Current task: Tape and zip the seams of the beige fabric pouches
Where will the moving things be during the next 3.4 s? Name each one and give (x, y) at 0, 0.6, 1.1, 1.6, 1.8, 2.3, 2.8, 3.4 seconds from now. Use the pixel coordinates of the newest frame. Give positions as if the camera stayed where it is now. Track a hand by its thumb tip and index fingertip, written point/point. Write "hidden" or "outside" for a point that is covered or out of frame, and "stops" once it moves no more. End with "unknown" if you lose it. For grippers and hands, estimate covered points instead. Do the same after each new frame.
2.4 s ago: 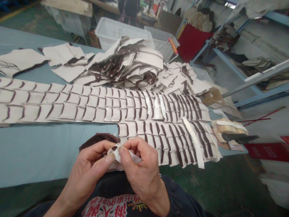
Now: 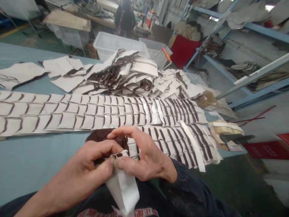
beige pouch with brown lining: (115, 160) (111, 168) (114, 164) (122, 160) (118, 160) (113, 160) (113, 157) (109, 164)
white tape strip: (127, 186) (123, 195) (123, 198) (117, 197) (119, 197) (113, 199) (110, 201) (109, 206)
left hand: (115, 156)/(118, 172) (111, 163)/(115, 174) (109, 166)/(118, 172) (112, 168)/(112, 178) (107, 163)/(114, 164) (109, 163)/(99, 178) (107, 165)/(98, 180) (104, 179)/(98, 191)
right hand: (114, 157)/(114, 143) (108, 174)/(128, 170) (116, 176)/(124, 173) (116, 173)/(122, 171) (119, 172)/(122, 170) (112, 178)/(118, 173) (113, 168)/(110, 173) (113, 174)/(112, 184)

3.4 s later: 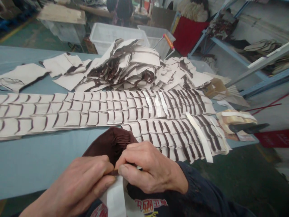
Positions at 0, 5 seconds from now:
left hand: (110, 172)/(105, 184) (134, 128)/(131, 129)

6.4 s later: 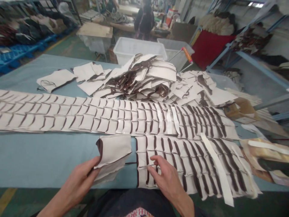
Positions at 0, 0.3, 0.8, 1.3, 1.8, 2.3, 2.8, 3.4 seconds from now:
beige pouch with brown lining: (113, 156) (116, 170) (118, 181) (131, 177) (144, 180) (138, 196) outside outside
left hand: (103, 169)/(100, 165) (95, 180)/(101, 170) (96, 169)/(105, 157) (106, 179)/(115, 171) (121, 184)/(128, 178) (138, 198)/(139, 209) outside outside
right hand: (149, 165)/(149, 162) (111, 157)/(117, 150) (127, 167)/(131, 173) (140, 169)/(141, 174) (154, 170)/(153, 176) (140, 198)/(141, 195) outside outside

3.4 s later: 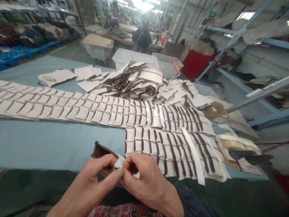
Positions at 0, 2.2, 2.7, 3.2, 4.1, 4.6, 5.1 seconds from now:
beige pouch with brown lining: (115, 168) hidden hidden (121, 141) (119, 160) (127, 165) (129, 164)
white tape strip: (149, 114) (148, 111) (146, 109) (138, 124) (131, 145) (135, 150) (135, 150)
right hand: (119, 171)/(127, 176) (146, 106)/(149, 105) (142, 105)/(144, 104) (135, 115)/(137, 122) (130, 143)/(131, 149) (131, 149)/(135, 162) (133, 138)/(131, 157)

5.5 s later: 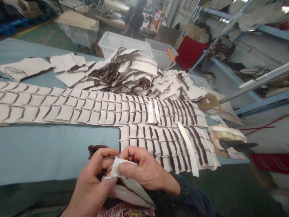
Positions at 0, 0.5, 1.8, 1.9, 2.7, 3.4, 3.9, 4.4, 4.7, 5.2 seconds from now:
beige pouch with brown lining: (124, 188) (110, 188) (111, 168) (112, 167) (111, 162) (110, 162) (108, 163) (106, 161) (109, 163) (104, 167)
white tape strip: (121, 168) (118, 170) (120, 159) (120, 158) (119, 152) (115, 154) (114, 157) (112, 156) (114, 162) (113, 175)
left hand: (120, 167)/(115, 158) (96, 162)/(98, 188) (119, 154)/(109, 170) (119, 154)/(109, 170) (117, 149)/(110, 163) (113, 157)/(113, 161) (111, 157)/(110, 163) (106, 158)/(110, 163) (104, 157)/(110, 162) (105, 156)/(111, 162)
right hand: (103, 178)/(122, 168) (118, 158)/(123, 165) (116, 157)/(121, 162) (116, 156)/(122, 161) (115, 151)/(120, 156) (113, 152)/(120, 156) (109, 154)/(118, 157) (100, 152)/(116, 156) (100, 151)/(116, 156) (102, 147)/(110, 138)

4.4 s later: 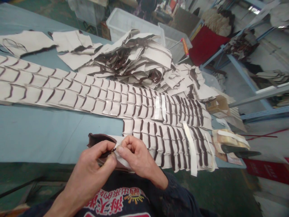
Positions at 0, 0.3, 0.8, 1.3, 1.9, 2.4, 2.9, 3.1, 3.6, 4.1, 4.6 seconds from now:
beige pouch with brown lining: (113, 157) (116, 160) (113, 165) (120, 172) (124, 173) (127, 170) (125, 165) (128, 168) (128, 169) (130, 169) (125, 165)
white tape strip: (120, 152) (122, 158) (122, 175) (121, 195) (114, 199) (119, 200) (121, 196) (124, 201) (130, 199) (138, 196) (130, 189)
left hand: (113, 154)/(117, 159) (112, 153)/(117, 158) (114, 153)/(120, 160) (114, 160)/(116, 166) (111, 165)/(114, 175) (114, 167)/(118, 176) (113, 161)/(118, 162) (111, 165)/(126, 173) (121, 163)/(129, 170) (121, 166)/(128, 174) (123, 154)/(118, 169)
right hand: (109, 149)/(123, 152) (108, 146)/(123, 152) (115, 147)/(122, 136) (106, 169)/(132, 160) (109, 178)/(129, 173) (116, 175)/(136, 177) (127, 164)/(130, 174) (127, 166)/(130, 173) (118, 178)/(144, 172) (132, 172)/(144, 175) (123, 177)/(136, 173)

